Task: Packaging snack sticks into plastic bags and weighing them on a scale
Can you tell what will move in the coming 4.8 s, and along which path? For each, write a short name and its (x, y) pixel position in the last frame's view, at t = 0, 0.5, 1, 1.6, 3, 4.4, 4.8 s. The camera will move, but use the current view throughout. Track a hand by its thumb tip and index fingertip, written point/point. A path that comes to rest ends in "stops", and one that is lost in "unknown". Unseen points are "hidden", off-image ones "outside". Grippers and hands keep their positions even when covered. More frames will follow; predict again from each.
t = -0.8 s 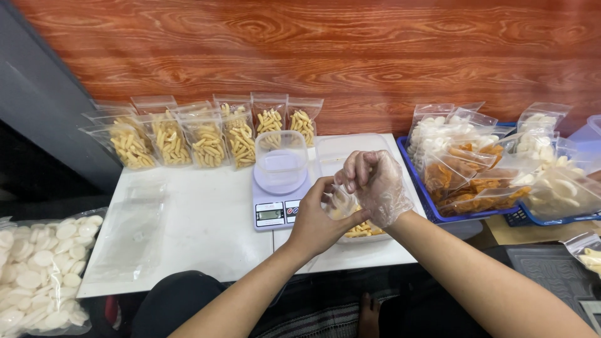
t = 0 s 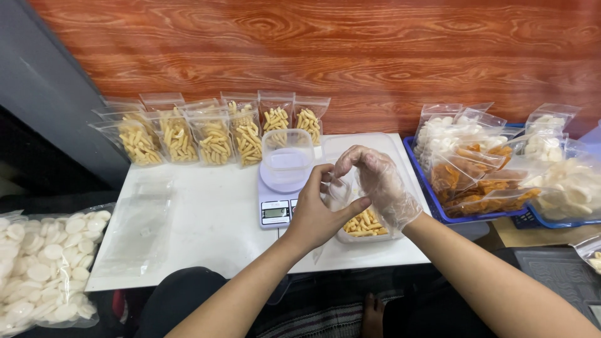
clear plastic zip bag: (336, 199) (286, 197) (292, 203) (314, 237) (319, 195) (327, 196) (334, 199)
handful of yellow snack sticks: hidden hidden hidden hidden (366, 187) (368, 165) (371, 156)
left hand: (369, 202)/(338, 171) (310, 161)/(301, 149) (299, 160)/(307, 150) (367, 233)/(347, 219) (351, 202)/(330, 174) (359, 196)/(334, 177) (358, 201)/(335, 178)
right hand: (366, 158)/(343, 170) (364, 206)/(369, 195) (363, 217)/(350, 203) (376, 216)/(370, 197) (360, 180)/(350, 182) (347, 135)/(363, 159) (371, 110)/(370, 142)

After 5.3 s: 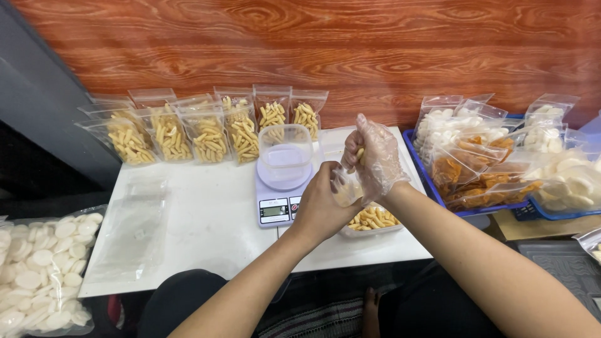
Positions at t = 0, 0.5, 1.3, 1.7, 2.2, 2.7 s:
clear plastic zip bag: (345, 190) (347, 192) (344, 190) (356, 180) (363, 174) (362, 172)
handful of yellow snack sticks: (362, 154) (362, 154) (379, 152) (378, 148) (384, 146) (381, 152)
left hand: (365, 201)/(341, 170) (370, 205)/(342, 169) (372, 198)/(345, 170) (381, 192)/(352, 161) (388, 189)/(359, 153) (384, 184)/(360, 152)
right hand: (359, 112)/(360, 140) (380, 105)/(367, 141) (365, 107)/(375, 136) (379, 104)/(383, 140) (390, 102)/(382, 133) (391, 105)/(385, 131)

